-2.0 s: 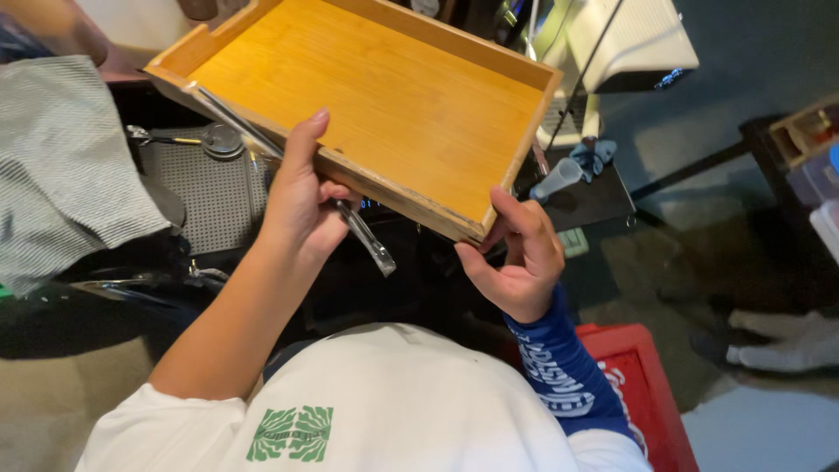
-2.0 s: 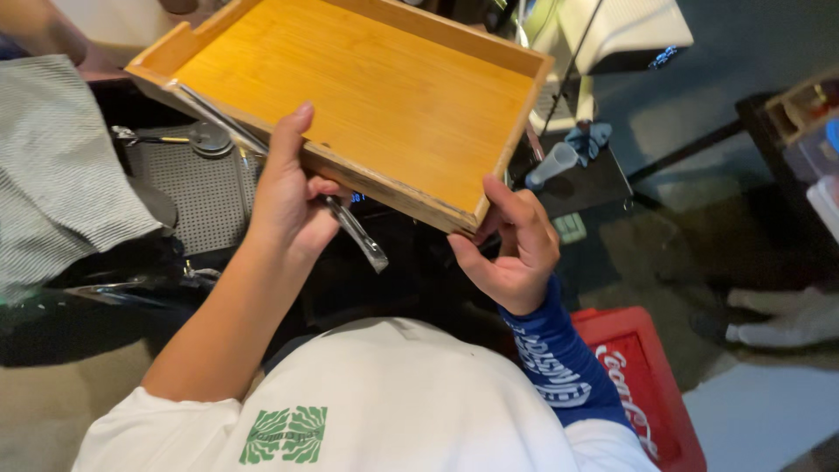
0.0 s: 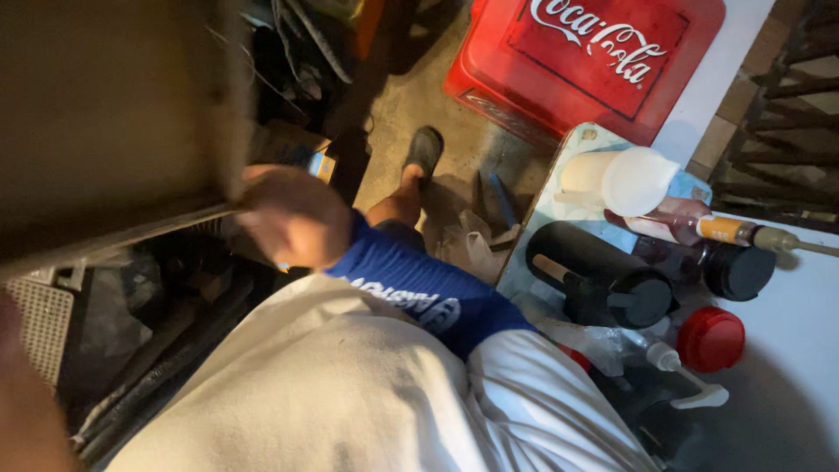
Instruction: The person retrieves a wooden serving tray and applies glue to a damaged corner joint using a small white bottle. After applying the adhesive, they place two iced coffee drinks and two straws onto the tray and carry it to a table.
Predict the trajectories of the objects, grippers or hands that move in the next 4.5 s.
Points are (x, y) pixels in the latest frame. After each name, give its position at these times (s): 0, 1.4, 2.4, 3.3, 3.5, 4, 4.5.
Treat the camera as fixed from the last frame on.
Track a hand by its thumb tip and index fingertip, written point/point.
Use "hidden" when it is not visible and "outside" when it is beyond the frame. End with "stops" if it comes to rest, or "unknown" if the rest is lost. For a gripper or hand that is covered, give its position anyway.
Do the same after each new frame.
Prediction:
wooden serving tray: (118, 125) (447, 30) (436, 49) (582, 10) (513, 32) outside outside
pair of wrapped black straws: hidden (430, 102) (416, 123) (357, 141) (293, 219) outside outside
right hand: (228, 210)/(227, 203) (476, 122)/(481, 131) (488, 97)/(488, 105) outside outside unknown

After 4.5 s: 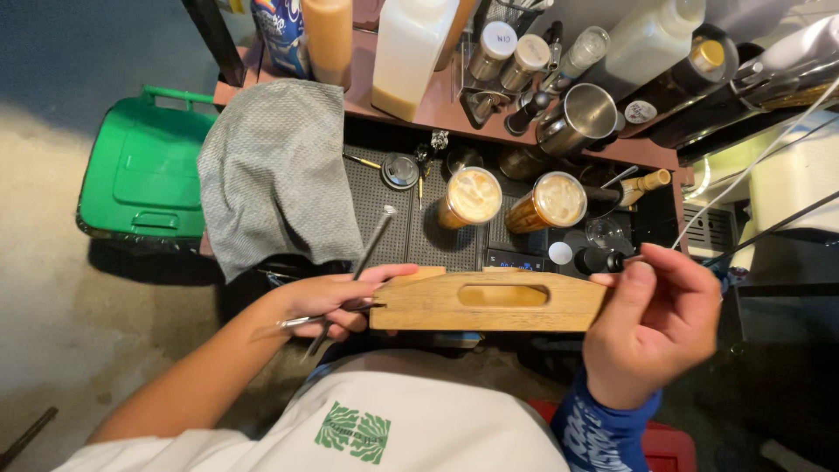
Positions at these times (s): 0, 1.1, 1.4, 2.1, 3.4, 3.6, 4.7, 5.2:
wooden serving tray: (492, 302) (450, 270) (446, 284) (489, 274) (459, 238) stops
pair of wrapped black straws: (343, 295) (346, 294) (280, 314) (293, 125) (285, 113) stops
left hand: (380, 290)/(411, 271) (371, 321)/(379, 258) (303, 339)/(330, 300) (326, 153)/(319, 104) (446, 168)/(440, 151) (450, 161)/(444, 149) (412, 145)/(400, 143) (417, 137)/(412, 125)
right hand: (646, 262)/(652, 258) (564, 251)/(565, 238) (556, 271)/(556, 260) (597, 253)/(601, 249) (478, 157)/(476, 136) (462, 157)/(456, 138) outside outside

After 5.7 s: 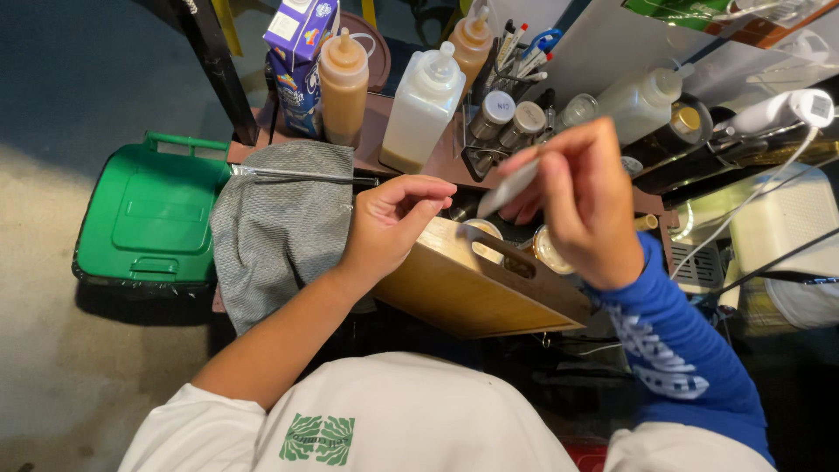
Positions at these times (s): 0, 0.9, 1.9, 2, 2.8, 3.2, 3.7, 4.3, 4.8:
small white glue bottle: (522, 177) (490, 227) (478, 252) (478, 250) (482, 237) (483, 241) (477, 252) stops
white pointed glue cap: (490, 203) (467, 207) (457, 245) (457, 243) (457, 226) (459, 228) (449, 246) stops
left hand: (438, 202)/(447, 190) (425, 187)/(440, 172) (443, 252)/(444, 238) (444, 249)/(444, 238) (417, 224)/(439, 202) (412, 213)/(433, 199) (452, 258)/(461, 238) (448, 236)/(420, 250) (440, 250)/(422, 240)
right hand: (545, 154)/(548, 149) (484, 223)/(478, 205) (477, 255)/(469, 255) (478, 256)/(470, 251) (489, 237)/(480, 231) (490, 238)/(482, 233) (483, 258)/(478, 249) (470, 268)/(475, 248) (475, 267)/(477, 250)

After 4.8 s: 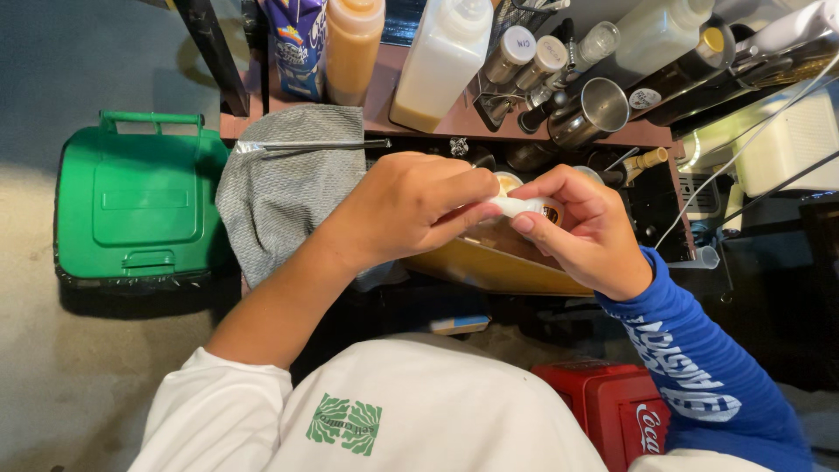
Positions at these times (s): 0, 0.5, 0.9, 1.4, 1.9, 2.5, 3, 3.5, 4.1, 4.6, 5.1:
small white glue bottle: (522, 208) (521, 206) (516, 206) (559, 180) (521, 242) (492, 223) (481, 219) (479, 225) (476, 225) (475, 224) (476, 217)
white pointed glue cap: (498, 203) (488, 198) (494, 203) (583, 141) (578, 226) (535, 211) (528, 218) (523, 226) (515, 227) stops
left hand: (499, 210)/(476, 200) (504, 209)/(467, 200) (509, 188)/(471, 199) (536, 230)/(517, 177) (510, 273)/(492, 235) (504, 236)/(496, 233) (491, 223)/(481, 228) (488, 224)/(476, 235) (485, 228)/(475, 239) (482, 223)/(475, 236) (483, 216)/(475, 228)
right hand: (520, 221)/(519, 203) (518, 219)/(518, 202) (509, 224)/(516, 202) (563, 188)/(568, 162) (544, 249)/(553, 220) (551, 197)/(556, 234) (545, 214)/(549, 242) (530, 246)/(537, 221) (526, 228)/(535, 252) (525, 234)/(531, 230) (518, 235)/(533, 230)

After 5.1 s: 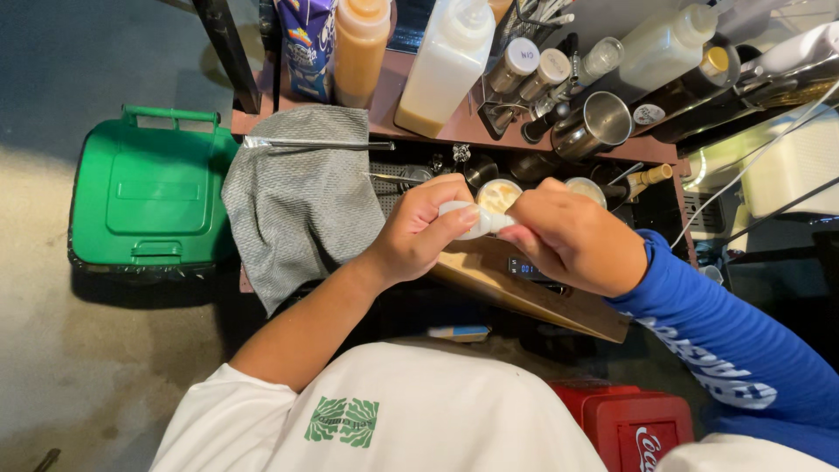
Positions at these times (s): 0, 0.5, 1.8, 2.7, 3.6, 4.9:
small white glue bottle: (464, 218) (466, 214) (481, 209) (480, 205) (462, 203) (456, 200)
white pointed glue cap: (503, 223) (510, 214) (508, 191) (521, 178) (500, 182) (513, 170)
left hand: (470, 216)/(463, 229) (473, 215)/(466, 224) (480, 216)/(476, 237) (479, 224)/(475, 194) (492, 211)/(482, 195) (481, 205)/(481, 193)
right hand: (505, 236)/(520, 233) (518, 220)/(516, 238) (504, 166)/(515, 196) (508, 163)/(507, 207) (514, 160)/(515, 191) (533, 154)/(528, 183)

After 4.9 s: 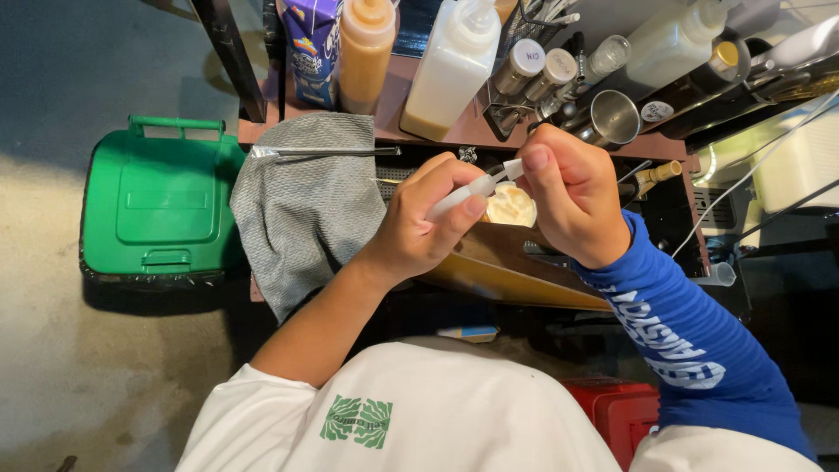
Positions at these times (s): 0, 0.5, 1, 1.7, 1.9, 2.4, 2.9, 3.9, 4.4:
wooden serving tray: (514, 271) (514, 271) (514, 271) (514, 271) (514, 271) (514, 271) (514, 271) (568, 349) (605, 365)
small white glue bottle: (456, 199) (464, 223) (461, 218) (461, 212) (464, 210) (469, 209) (483, 202) (662, 373) (660, 403)
white pointed glue cap: (515, 168) (573, 123) (519, 113) (469, 131) stops
left hand: (482, 204)/(482, 192) (480, 237)/(492, 212) (478, 225)/(488, 216) (474, 218)/(481, 217) (471, 216)/(484, 216) (450, 201)/(481, 212) (459, 195)/(485, 201) (551, 319)/(513, 313) (567, 335)/(524, 323)
right hand: (534, 150)/(530, 180) (596, 129)/(585, 129) (521, 116)/(527, 103) (483, 123)/(481, 106) (518, 214)/(495, 175) (494, 218)/(484, 192) (489, 224)/(477, 192) (676, 391)/(651, 344) (648, 409)/(656, 379)

